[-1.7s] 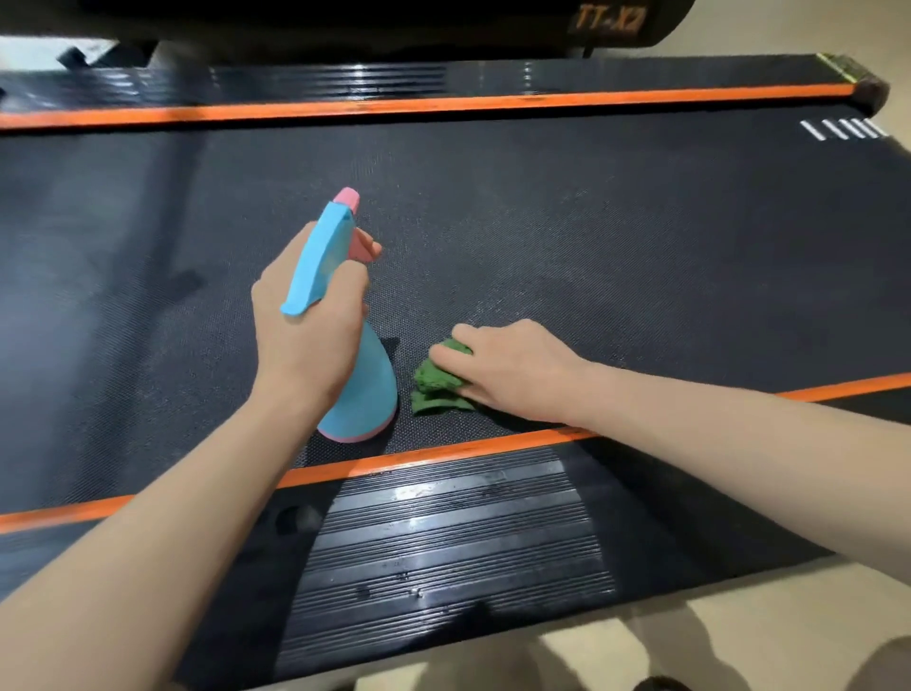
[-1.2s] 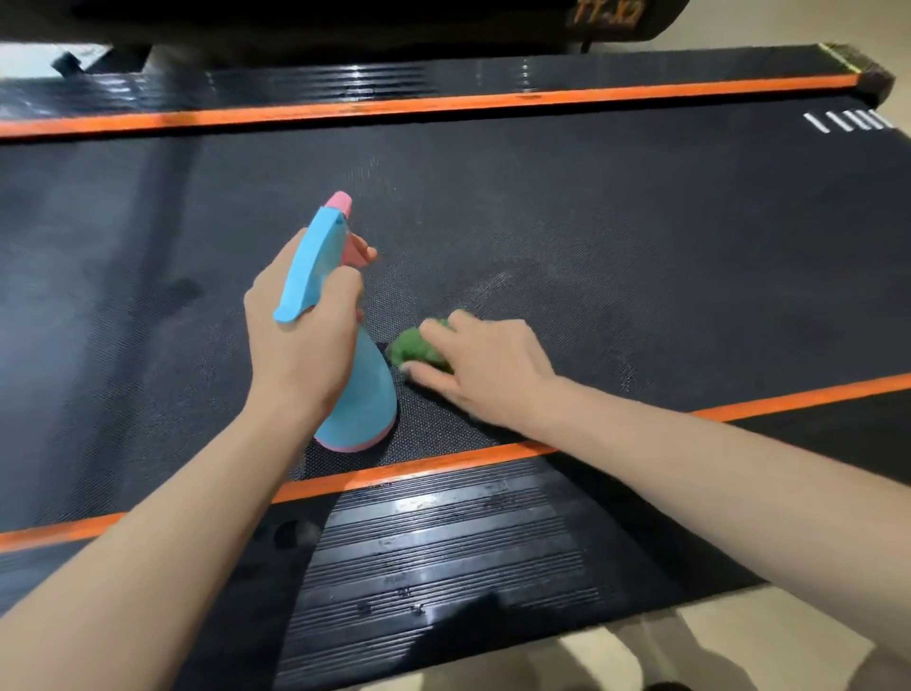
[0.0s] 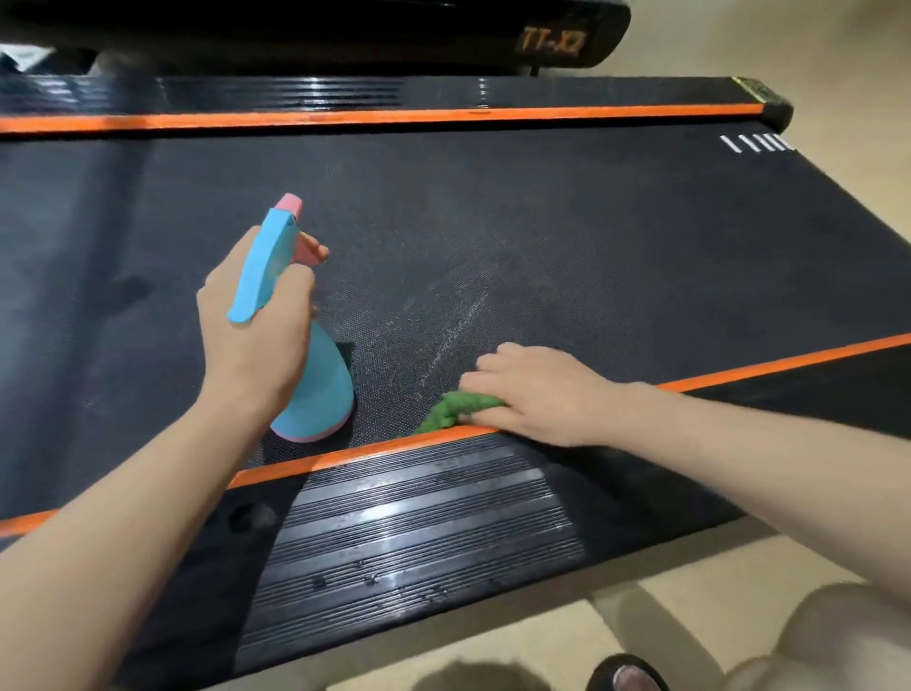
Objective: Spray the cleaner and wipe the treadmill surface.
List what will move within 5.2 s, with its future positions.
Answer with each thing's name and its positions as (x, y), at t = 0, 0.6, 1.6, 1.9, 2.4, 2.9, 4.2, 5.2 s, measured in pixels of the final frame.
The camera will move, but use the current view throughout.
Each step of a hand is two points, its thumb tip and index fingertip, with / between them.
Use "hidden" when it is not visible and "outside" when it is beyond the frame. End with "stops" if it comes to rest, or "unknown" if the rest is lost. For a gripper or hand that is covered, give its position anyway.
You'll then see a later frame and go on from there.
blue and pink spray bottle: (313, 356) (310, 362) hidden hidden hidden (514, 314) (526, 314) (754, 270)
green cleaning cloth: (455, 410) (473, 397) (394, 359) (602, 289) (633, 269) (666, 320) (564, 373) (739, 344)
right hand: (466, 411)/(467, 398) (481, 393)/(470, 377) (407, 359)/(405, 331) (591, 275)/(604, 269) (628, 263)/(636, 260) (657, 319)/(673, 316) (576, 367)/(569, 349) (742, 350)/(738, 341)

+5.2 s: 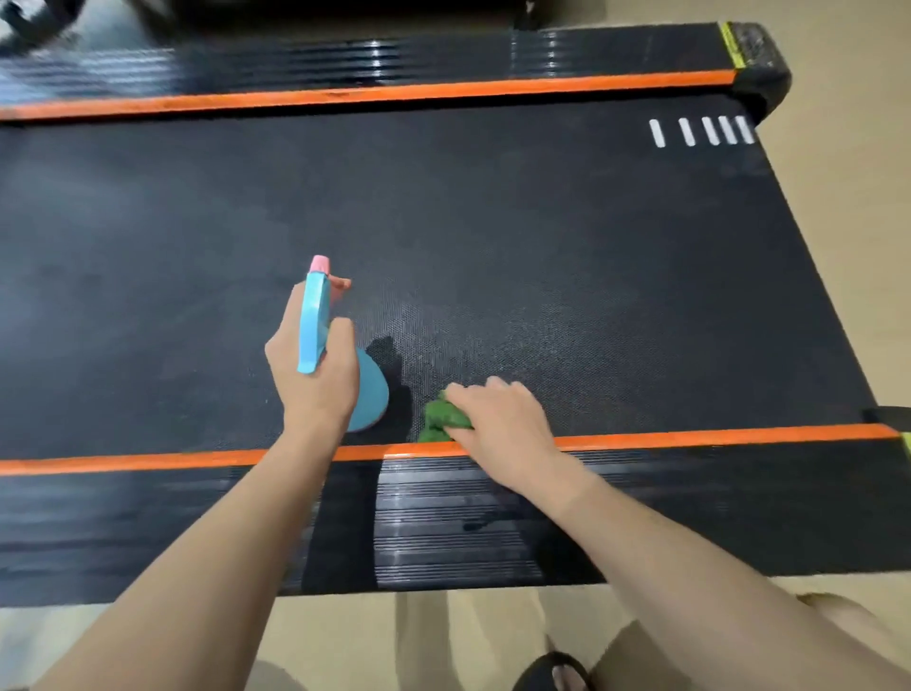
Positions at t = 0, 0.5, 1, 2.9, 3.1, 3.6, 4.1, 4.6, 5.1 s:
blue and pink spray bottle: (359, 373) (354, 387) (319, 353) (560, 359) (557, 359) (549, 360) (542, 360) (496, 408) (483, 421)
green cleaning cloth: (443, 419) (415, 414) (417, 381) (719, 360) (697, 342) (711, 341) (724, 340) (900, 423) outside
left hand: (336, 324)/(350, 264) (328, 341)/(339, 302) (327, 337)/(341, 298) (535, 321)/(570, 267) unknown
right hand: (439, 428)/(448, 415) (419, 416)/(431, 405) (427, 375)/(438, 365) (739, 358)/(752, 344) (685, 352)/(701, 339) unknown

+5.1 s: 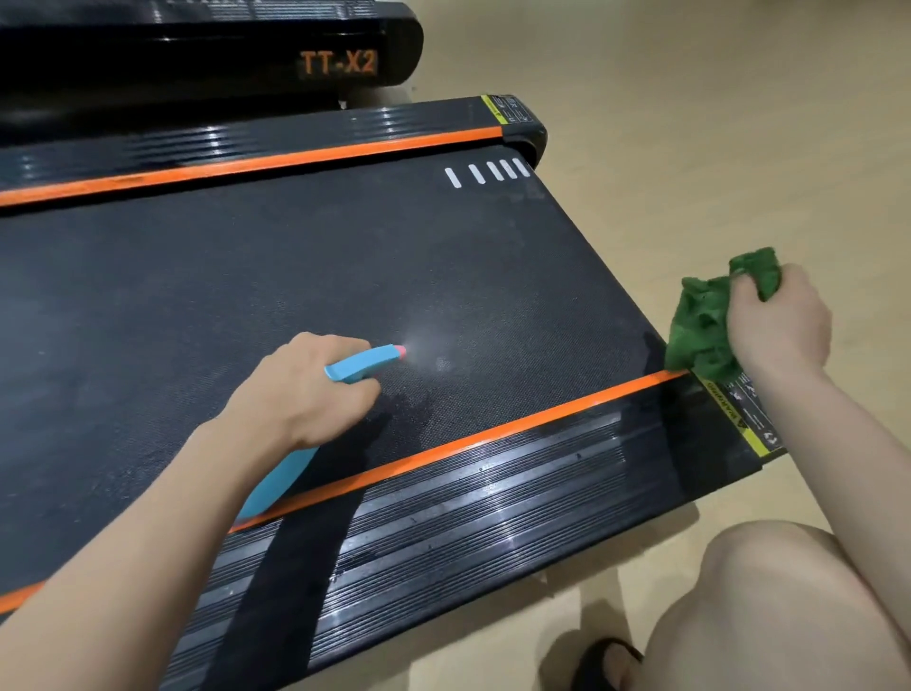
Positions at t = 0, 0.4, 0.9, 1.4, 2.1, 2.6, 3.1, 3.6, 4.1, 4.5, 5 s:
blue and pink spray bottle: (299, 456) (303, 454) (248, 417) (266, 421) (269, 425) (270, 422) (304, 436) (331, 404) (334, 400) (336, 395) (319, 404)
green cleaning cloth: (712, 313) (632, 293) (407, 337) (397, 350) (464, 345) (440, 399) (451, 393) (480, 376) (627, 323) (514, 344) (448, 379)
left hand: (362, 382)/(362, 389) (366, 378)/(361, 384) (253, 336)/(281, 319) (278, 334)/(302, 334) (281, 333)/(305, 330) (281, 334)/(306, 334) (333, 340)/(342, 342) (388, 363)/(394, 366) (389, 354)/(393, 355) (392, 355)/(395, 353) (377, 350)/(378, 353)
right hand: (747, 275)/(753, 290) (648, 255)/(648, 254) (348, 382)/(375, 369) (376, 368)/(398, 350) (460, 347)/(474, 331) (434, 416)/(456, 411) (432, 412)/(453, 413) (454, 395)/(475, 394) (629, 298)/(649, 303) (502, 345)/(523, 340) (426, 397)/(457, 398)

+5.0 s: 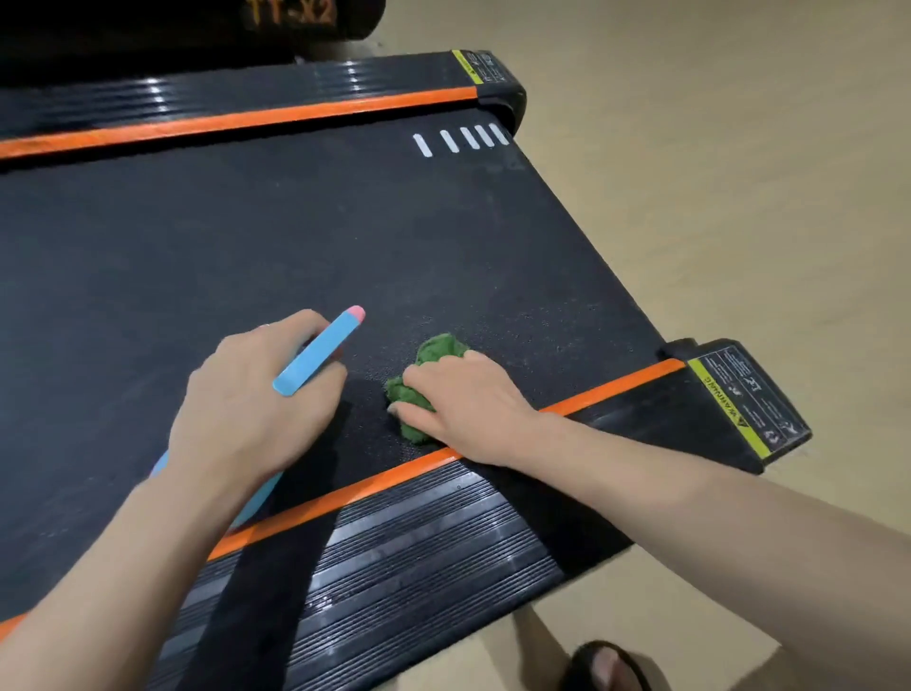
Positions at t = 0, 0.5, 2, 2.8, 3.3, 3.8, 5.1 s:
blue and pink spray bottle: (256, 427) (211, 450) (453, 173) outside (901, 53) (833, 186) (770, 300)
green cleaning cloth: (419, 382) (351, 368) (601, 165) (816, 54) (735, 52) (682, 87) (597, 112)
left hand: (328, 358)/(331, 360) (231, 342)/(255, 334) (447, 13)/(475, 18) outside (730, 33)/(705, 38) (756, 179)/(714, 187) (726, 280)/(688, 274)
right hand: (394, 404)/(430, 403) (329, 388)/(363, 386) (621, 93)/(589, 118) (805, 30)/(756, 42) (740, 55)/(703, 35) (674, 92)/(656, 64) (606, 91)/(587, 77)

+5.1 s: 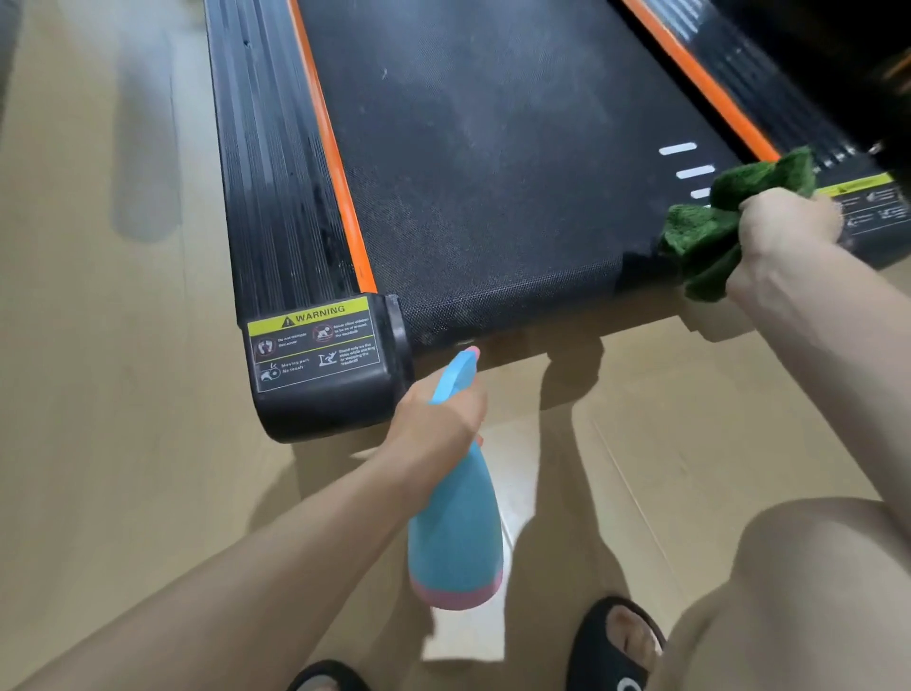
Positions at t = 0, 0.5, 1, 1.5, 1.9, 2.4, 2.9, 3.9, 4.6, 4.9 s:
blue and pink spray bottle: (455, 492) (449, 419) (339, 371) (351, 386) (351, 387) (354, 391) (356, 390) (353, 391) stops
green cleaning cloth: (723, 221) (635, 236) (480, 287) (474, 305) (468, 310) (564, 308) (546, 317) (501, 236) (491, 403) (438, 317)
left hand: (473, 397)/(487, 356) (460, 336)/(467, 285) (347, 300)/(361, 251) (355, 312)/(372, 272) (358, 317)/(383, 302) (358, 318)/(382, 288) (356, 313)/(379, 280) (356, 311)/(382, 281) (353, 319)/(379, 284) (351, 319)/(379, 271)
right hand: (754, 209)/(766, 178) (655, 227)/(652, 199) (416, 307)/(466, 281) (445, 305)/(510, 293) (441, 318)/(466, 294) (564, 310)/(576, 319) (566, 294)/(552, 303) (486, 233)/(506, 231) (485, 419)/(497, 402) (419, 333)/(431, 320)

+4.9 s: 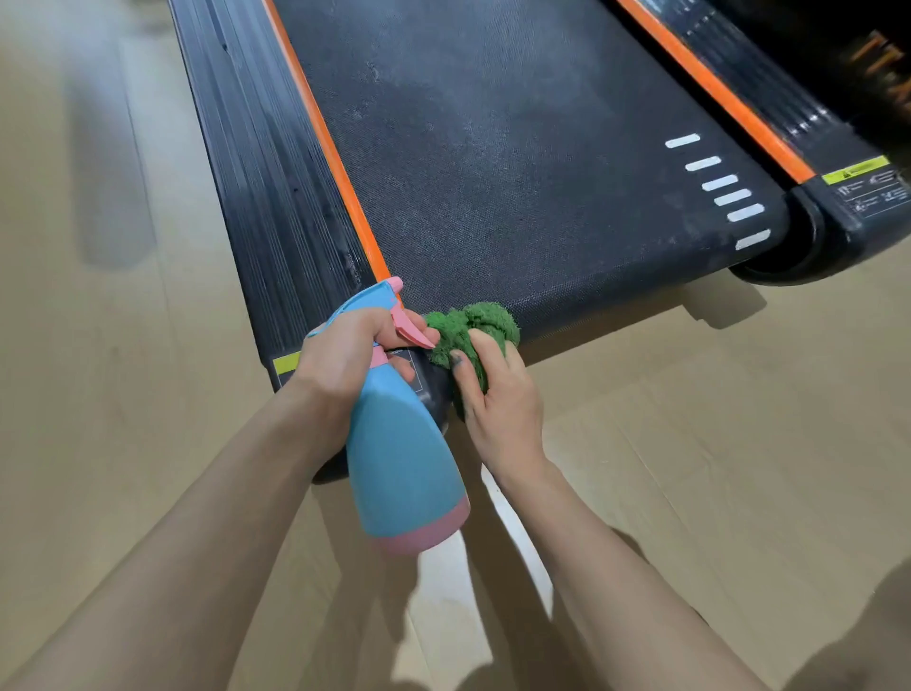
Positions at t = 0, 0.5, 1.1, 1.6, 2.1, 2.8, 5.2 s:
blue and pink spray bottle: (393, 427) (399, 424) (398, 426) (398, 425) (398, 428) (392, 442) (539, 320)
green cleaning cloth: (473, 333) (473, 359) (474, 383) (604, 326) (598, 350) (535, 330) (764, 240)
left hand: (392, 347)/(412, 291) (397, 342)/(413, 282) (404, 343)/(417, 301) (409, 342)/(419, 298) (402, 342)/(418, 283) (391, 362)/(423, 325) (669, 280)/(686, 314)
right hand: (458, 353)/(463, 337) (466, 365)/(462, 393) (487, 346)/(452, 366) (635, 306)/(597, 308) (626, 327)/(597, 331) (564, 318)/(562, 343) (791, 237)/(744, 260)

